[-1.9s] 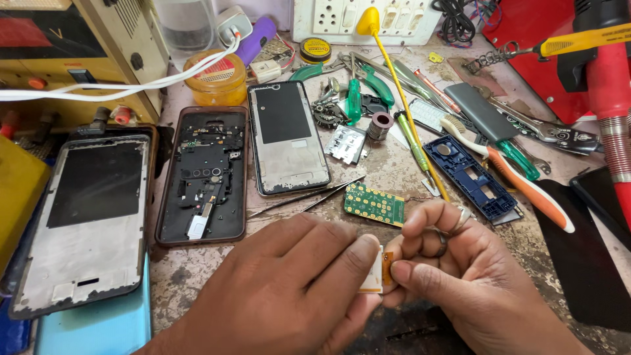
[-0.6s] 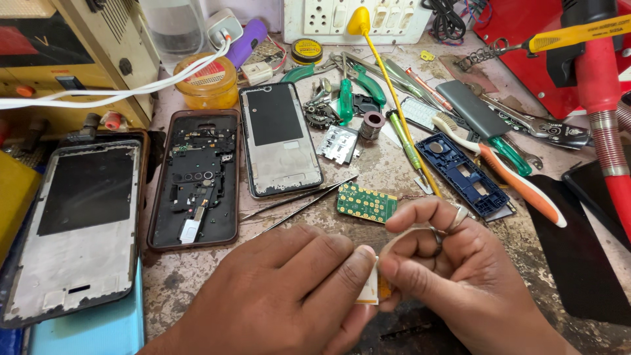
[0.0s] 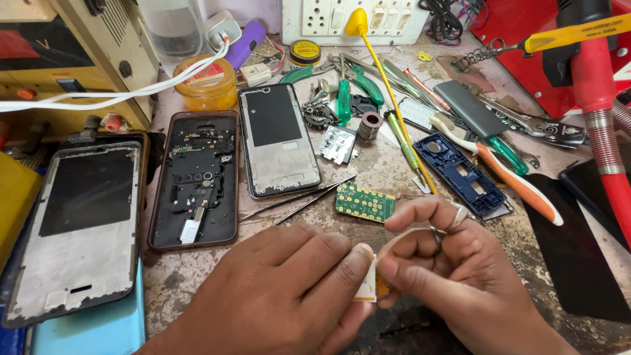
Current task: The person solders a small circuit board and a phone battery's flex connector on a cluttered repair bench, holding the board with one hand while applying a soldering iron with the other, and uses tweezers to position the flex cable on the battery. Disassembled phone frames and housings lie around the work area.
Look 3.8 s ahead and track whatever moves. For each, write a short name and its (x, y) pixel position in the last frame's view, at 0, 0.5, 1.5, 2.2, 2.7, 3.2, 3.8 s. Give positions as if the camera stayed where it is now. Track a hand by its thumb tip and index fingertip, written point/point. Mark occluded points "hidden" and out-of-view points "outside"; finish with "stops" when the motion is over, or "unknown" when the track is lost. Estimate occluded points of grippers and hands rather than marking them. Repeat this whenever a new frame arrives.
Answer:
small white-backed display module with orange flex cable: (367, 280) (378, 288) (377, 287) (399, 338) (334, 278) (352, 287) (374, 299)
green keypad circuit board with wired speaker: (365, 202) (365, 202) (365, 202) (365, 202) (382, 233) (355, 294) (373, 292)
left hand: (355, 306)/(361, 254) (370, 313)/(375, 264) (381, 335)/(400, 291) outside/(398, 311) (347, 287)/(358, 272) (350, 317)/(358, 288) (381, 329)/(381, 304)
right hand: (398, 266)/(391, 229) (416, 269)/(400, 231) (424, 283)/(412, 247) (464, 290)/(447, 273) (404, 284)/(401, 217) (379, 340)/(375, 253) (499, 236)/(499, 183)

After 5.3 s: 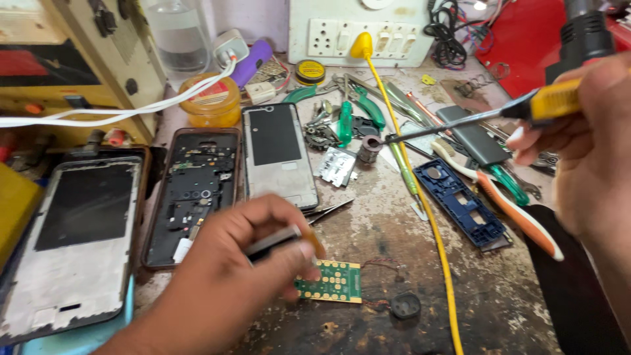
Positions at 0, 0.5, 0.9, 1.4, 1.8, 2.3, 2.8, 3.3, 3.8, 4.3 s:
small white-backed display module with orange flex cable: (277, 246) (229, 179) (283, 235) (277, 237) (273, 239) (286, 238) (308, 243) (315, 248) (318, 251) (319, 255)
yellow-handled soldering iron: (547, 103) (512, 136) (579, 122) outside outside (628, 189) (571, 240) (537, 246) (541, 248) (541, 255)
orange and white toothbrush: (499, 200) (499, 200) (499, 200) (499, 200) (522, 183) (538, 177) stops
left hand: (311, 249)/(311, 242) (255, 161)/(259, 156) (311, 236)/(318, 235) (302, 235)/(308, 228) (299, 235)/(305, 225) (311, 235)/(319, 228) (331, 237)/(340, 233) (334, 244)/(343, 237) (336, 248)/(345, 243) (339, 251)/(347, 246)
right hand: (588, 88)/(557, 102) (560, 113)/(536, 120) (621, 105)/(612, 107) outside outside outside (579, 209)/(547, 220) (603, 239)/(570, 220) (603, 237)/(566, 229) (609, 235)/(569, 231)

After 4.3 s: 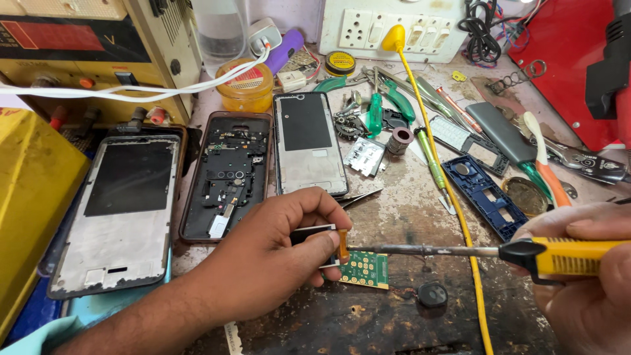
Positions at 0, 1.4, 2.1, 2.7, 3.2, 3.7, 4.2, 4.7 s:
small white-backed display module with orange flex cable: (314, 242) (318, 239) (320, 239) (337, 256) (356, 270) (368, 271) (366, 250) (369, 254)
green keypad circuit board with wired speaker: (361, 268) (361, 268) (361, 268) (361, 268) (375, 272) (382, 272) (389, 269) (392, 270)
yellow-handled soldering iron: (548, 256) (549, 284) (576, 275) outside outside (581, 245) (577, 246) (572, 227)
left hand: (335, 240)/(345, 235) (344, 250)/(351, 234) (346, 249)/(351, 230) (361, 269)/(365, 256) (368, 288)/(374, 270) (380, 291)/(382, 275) (385, 295)/(382, 278) (378, 300)/(381, 281)
right hand: (628, 243)/(584, 238) (573, 258)/(533, 278) (572, 250)/(540, 265) outside outside outside/(600, 240) outside/(601, 233) outside/(607, 223)

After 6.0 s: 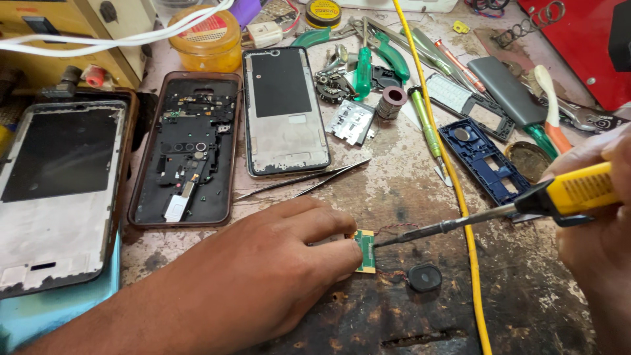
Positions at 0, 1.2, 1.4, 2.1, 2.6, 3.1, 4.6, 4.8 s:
yellow-handled soldering iron: (564, 193) (562, 205) (562, 205) (568, 205) (575, 212) (570, 215) (572, 221) (573, 221)
right hand: (617, 156)/(590, 176) outside/(600, 194) outside/(599, 185) outside/(602, 187) (626, 173)/(596, 178) (553, 190)/(590, 174) (569, 193)/(580, 183) (560, 197)/(584, 177)

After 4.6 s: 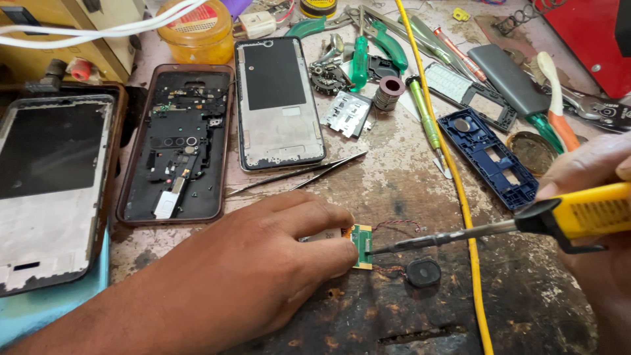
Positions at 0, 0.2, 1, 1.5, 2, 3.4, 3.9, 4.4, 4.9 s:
small white-backed display module with orange flex cable: (326, 236) (327, 236) (337, 240) (341, 229) stops
green keypad circuit board with wired speaker: (361, 247) (361, 247) (371, 247) (375, 240) stops
yellow-handled soldering iron: (568, 215) (569, 215) (602, 214) (560, 213) (554, 213) (552, 211) (555, 210) (551, 205) (544, 197)
left hand: (334, 286)/(339, 261) (335, 287)/(338, 261) (336, 287)/(353, 270) (342, 281)/(362, 265) (338, 282)/(350, 272) (334, 281)/(361, 267) (337, 285)/(353, 272) (340, 281)/(361, 271) (332, 279)/(359, 270)
right hand: (565, 186)/(576, 175) (556, 190)/(581, 169) (544, 198)/(577, 186) outside/(610, 165) outside/(607, 168) outside/(601, 159) outside/(594, 175) (630, 160)/(586, 166) (611, 150)/(584, 168)

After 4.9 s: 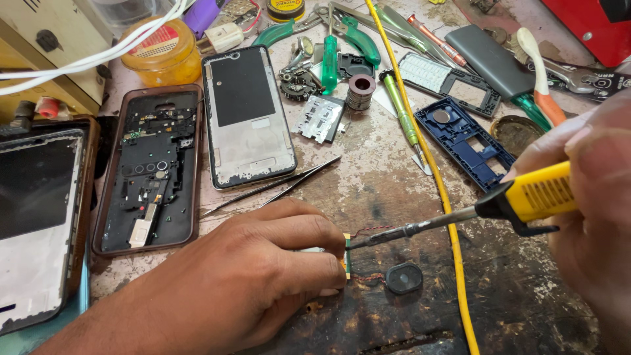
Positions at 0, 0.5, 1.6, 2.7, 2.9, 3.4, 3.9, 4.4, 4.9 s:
small white-backed display module with orange flex cable: (313, 250) (316, 249) (316, 248) (320, 250) (320, 250) (321, 249) (322, 250) (330, 266) (329, 257)
yellow-handled soldering iron: (523, 196) (537, 186) (530, 198) (541, 202) (539, 203) (541, 202) (544, 198) (587, 190) (606, 207)
left hand: (308, 301)/(333, 291) (316, 300)/(337, 287) (315, 301)/(326, 294) (321, 301)/(336, 291) (323, 301)/(334, 292) (320, 301)/(338, 290) (318, 299)/(337, 290) (338, 302)/(352, 254) (342, 293)/(351, 217)
right hand: (583, 145)/(563, 162) (588, 139)/(572, 150) (561, 152)/(575, 156) (550, 152)/(568, 177) (588, 147)/(576, 178) (533, 164)/(569, 177) (554, 161)/(572, 169) (614, 163)/(571, 159) (595, 172)/(562, 178)

